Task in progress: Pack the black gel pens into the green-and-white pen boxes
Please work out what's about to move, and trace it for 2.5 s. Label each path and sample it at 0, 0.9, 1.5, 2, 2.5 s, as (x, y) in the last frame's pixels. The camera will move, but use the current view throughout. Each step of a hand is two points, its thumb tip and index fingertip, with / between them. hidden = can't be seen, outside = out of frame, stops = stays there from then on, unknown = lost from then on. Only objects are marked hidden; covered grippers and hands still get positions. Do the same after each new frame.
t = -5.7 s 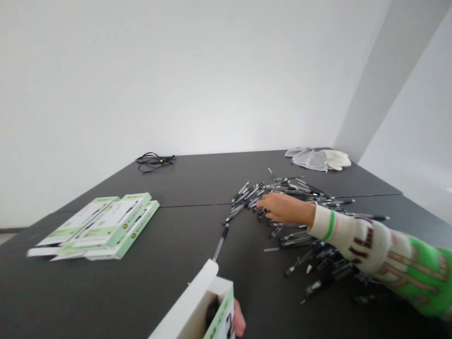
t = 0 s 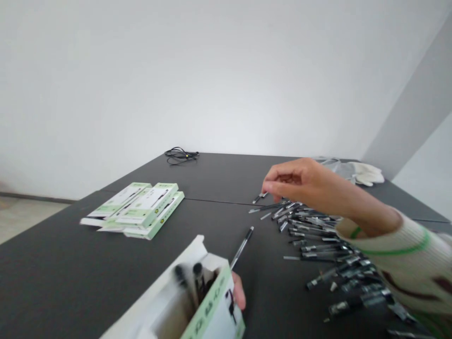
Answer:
green-and-white pen box: (194, 303) (207, 305) (207, 302) (218, 312) (219, 315)
left hand: (228, 297)/(243, 314) (223, 289)/(238, 297) (225, 282)/(238, 298) (228, 305)/(249, 316) (247, 288)/(256, 327)
right hand: (267, 194)/(269, 203) (273, 212)/(264, 212) (266, 208)/(263, 209) (278, 182)/(280, 180) (208, 328)/(201, 292)

